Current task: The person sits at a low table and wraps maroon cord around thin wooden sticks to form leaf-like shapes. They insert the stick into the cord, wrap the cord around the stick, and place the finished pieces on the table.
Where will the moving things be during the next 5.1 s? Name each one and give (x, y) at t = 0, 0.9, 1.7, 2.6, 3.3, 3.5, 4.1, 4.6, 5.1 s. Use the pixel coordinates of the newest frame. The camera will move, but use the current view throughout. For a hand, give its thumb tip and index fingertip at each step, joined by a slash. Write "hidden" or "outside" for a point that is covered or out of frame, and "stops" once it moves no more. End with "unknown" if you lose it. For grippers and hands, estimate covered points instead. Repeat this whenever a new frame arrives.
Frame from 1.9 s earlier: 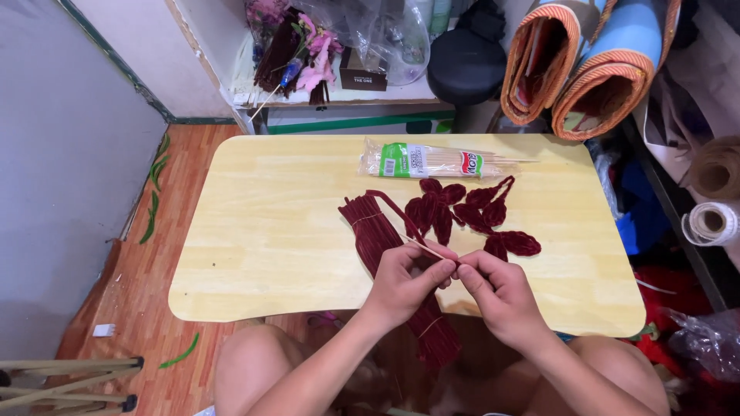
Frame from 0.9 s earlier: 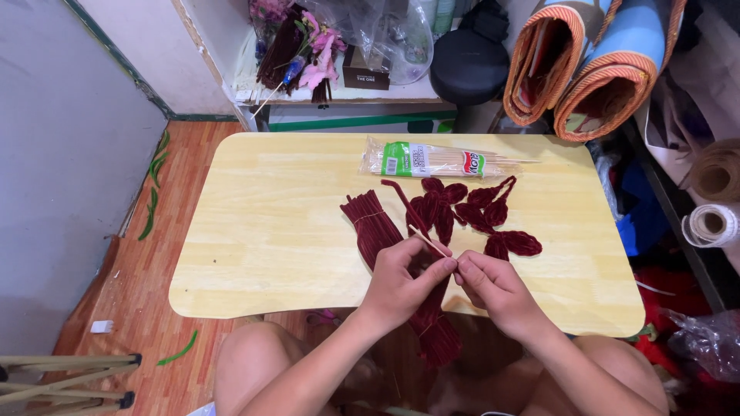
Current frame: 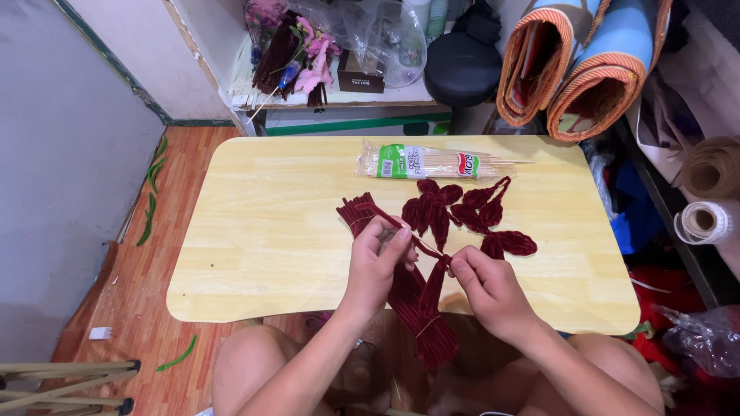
thin wooden stick: (430, 250) (430, 249) (447, 234) (425, 291) (456, 231) (444, 248) (449, 250) (444, 263) (442, 276)
maroon fuzzy cord piece: (443, 262) (440, 259) (456, 246) (436, 291) (455, 244) (443, 252) (446, 253) (444, 266) (442, 279)
left hand: (407, 231)/(406, 237) (420, 242)/(410, 233) (414, 234)/(421, 236) (415, 247)/(418, 245) (447, 277)/(443, 276) (442, 272)/(439, 271) (427, 252)/(425, 248) (430, 268)/(429, 270) (420, 243)/(413, 240)
right hand: (455, 262)/(453, 278) (454, 265)/(453, 272) (467, 245)/(464, 253) (427, 300)/(433, 291) (463, 244)/(470, 235) (448, 252)/(450, 248) (468, 265)/(473, 251) (445, 264)/(446, 262) (452, 280)/(454, 282)

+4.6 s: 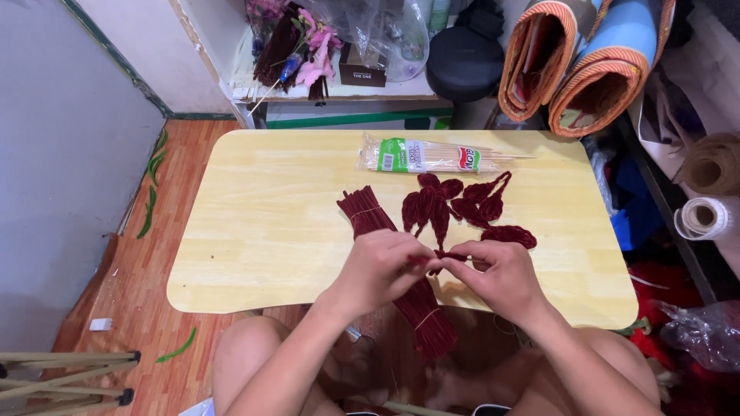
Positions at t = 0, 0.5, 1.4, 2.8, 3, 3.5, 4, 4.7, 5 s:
thin wooden stick: (445, 257) (444, 268) (459, 228) (479, 217) (468, 216) (436, 273) (466, 221) (460, 244) (452, 248)
maroon fuzzy cord piece: (445, 259) (444, 272) (461, 238) (477, 231) (467, 225) (445, 276) (470, 229) (460, 251) (454, 251)
left hand: (431, 261)/(431, 262) (422, 236)/(415, 233) (432, 258)/(427, 260) (438, 243)/(423, 254) (444, 256)/(432, 265) (410, 228)/(402, 240) (436, 252)/(425, 259) (426, 245)/(416, 255) (439, 263)/(430, 266)
right hand: (446, 258)/(447, 255) (454, 273)/(455, 275) (474, 240)/(471, 235) (490, 236)/(490, 233) (482, 232)/(483, 228) (449, 276)/(446, 274) (480, 241)/(481, 235) (475, 259)/(480, 249) (466, 254)/(466, 247)

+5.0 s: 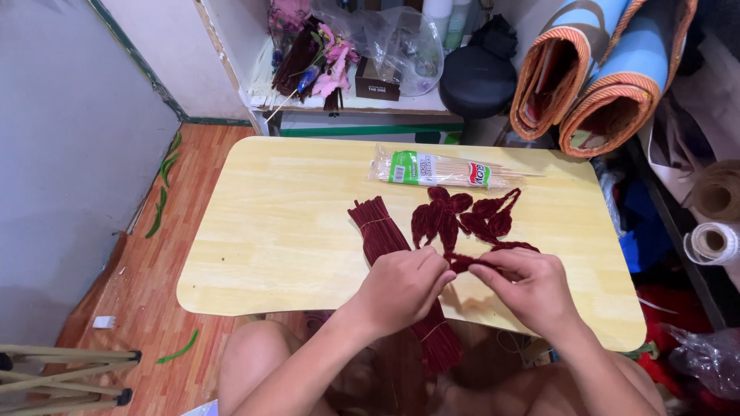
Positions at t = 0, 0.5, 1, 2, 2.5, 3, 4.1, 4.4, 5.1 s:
thin wooden stick: (462, 260) (463, 257) (463, 270) (455, 295) (461, 289) (462, 267) (455, 263) (453, 266) (458, 268)
maroon fuzzy cord piece: (465, 263) (471, 265) (465, 275) (460, 299) (469, 295) (472, 275) (462, 267) (460, 270) (466, 274)
left hand: (450, 274)/(440, 277) (433, 248)/(424, 257) (441, 265)/(432, 269) (434, 304)/(413, 307) (428, 263)/(411, 280) (442, 274)/(450, 262) (437, 258)/(435, 266) (435, 258)/(424, 280) (441, 255)/(443, 278)
right hand: (476, 267)/(476, 260) (484, 267)/(485, 268) (477, 277)/(470, 272) (462, 305)/(467, 300) (480, 300)/(478, 297) (480, 281)/(472, 279) (474, 275)/(481, 270) (472, 277)/(477, 273) (477, 275)/(478, 276)

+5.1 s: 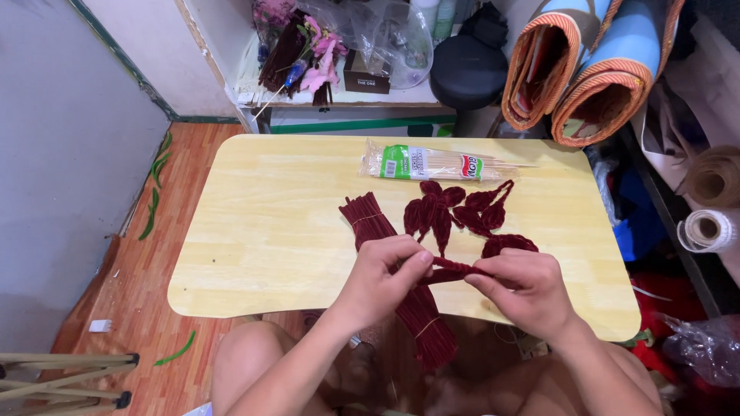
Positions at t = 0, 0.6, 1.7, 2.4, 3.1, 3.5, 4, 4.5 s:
thin wooden stick: (449, 265) (443, 249) (441, 265) (441, 273) (450, 245) (445, 258) (431, 274) (432, 266)
maroon fuzzy cord piece: (457, 270) (452, 249) (454, 272) (452, 277) (466, 245) (455, 260) (440, 283) (445, 274)
left hand: (431, 253)/(433, 275) (420, 254)/(430, 245) (416, 260)/(417, 262) (421, 269)/(417, 271) (427, 248)/(427, 241) (432, 260)/(433, 255) (447, 279)/(447, 275) (446, 269)/(449, 263)
right hand: (468, 271)/(469, 272) (473, 252)/(468, 252) (469, 265)/(464, 263) (486, 271)/(474, 265) (486, 243)/(477, 240) (469, 256)/(465, 258) (448, 277)/(445, 273) (454, 271)/(450, 264)

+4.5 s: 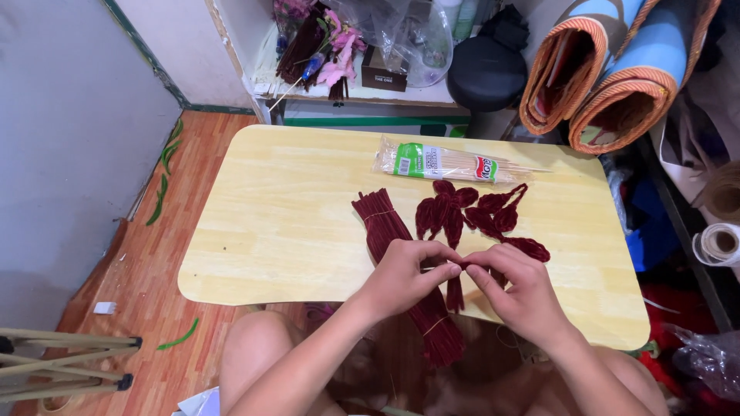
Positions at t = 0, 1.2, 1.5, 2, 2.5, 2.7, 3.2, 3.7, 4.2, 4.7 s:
thin wooden stick: (445, 265) (451, 240) (441, 236) (431, 225) (443, 242) (440, 237) (433, 238) (440, 251) (425, 218) (440, 234)
maroon fuzzy cord piece: (458, 274) (458, 263) (454, 256) (451, 244) (454, 264) (453, 259) (440, 259) (451, 264) (446, 243) (457, 248)
left hand: (460, 268)/(463, 262) (439, 253)/(443, 255) (432, 250)/(436, 257) (428, 235)/(432, 245) (436, 253)/(441, 251) (436, 251)/(440, 250) (426, 250)/(429, 257) (433, 261)/(436, 268) (424, 232)/(431, 235) (439, 247)/(445, 249)
right hand: (467, 271)/(464, 264) (487, 262)/(482, 261) (490, 255)/(486, 242) (488, 252)/(476, 250) (488, 262)/(479, 272) (479, 269)/(471, 272) (472, 267)/(456, 271) (487, 259)/(482, 272) (480, 261)/(472, 259) (484, 259)/(476, 257)

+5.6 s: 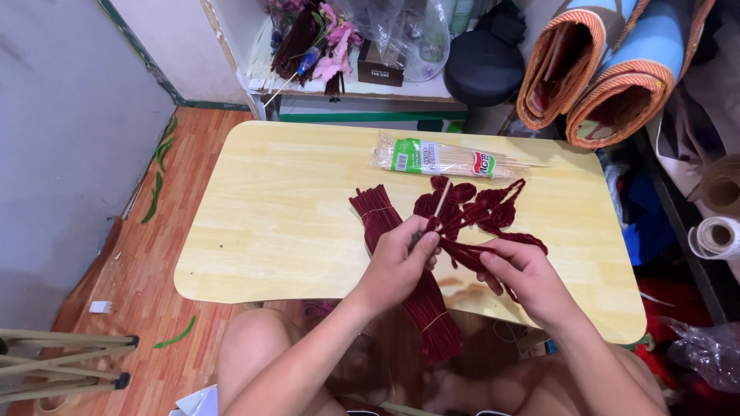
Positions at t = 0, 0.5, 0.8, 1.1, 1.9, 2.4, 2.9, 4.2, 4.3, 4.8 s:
thin wooden stick: (432, 222) (440, 227) (454, 248) (436, 229) (429, 222) (426, 226) (428, 226) (452, 255) (455, 253) (447, 264)
maroon fuzzy cord piece: (453, 245) (456, 248) (464, 262) (451, 248) (446, 243) (448, 237) (449, 241) (463, 265) (465, 264) (455, 269)
left hand: (433, 235)/(440, 243) (439, 240)/(445, 250) (449, 258)/(446, 266) (434, 243)/(433, 252) (427, 234)/(430, 244) (433, 236)/(436, 234) (434, 237)/(435, 240) (464, 265)/(467, 252) (464, 264)/(467, 254) (457, 274)/(454, 266)
right hand: (487, 257)/(470, 265) (481, 262)/(472, 273) (494, 246)/(487, 263) (480, 253)/(473, 266) (478, 253)/(475, 264) (482, 245)/(477, 244) (484, 248)/(476, 264) (478, 253)/(477, 257) (481, 251)/(482, 253) (465, 269)/(469, 269)

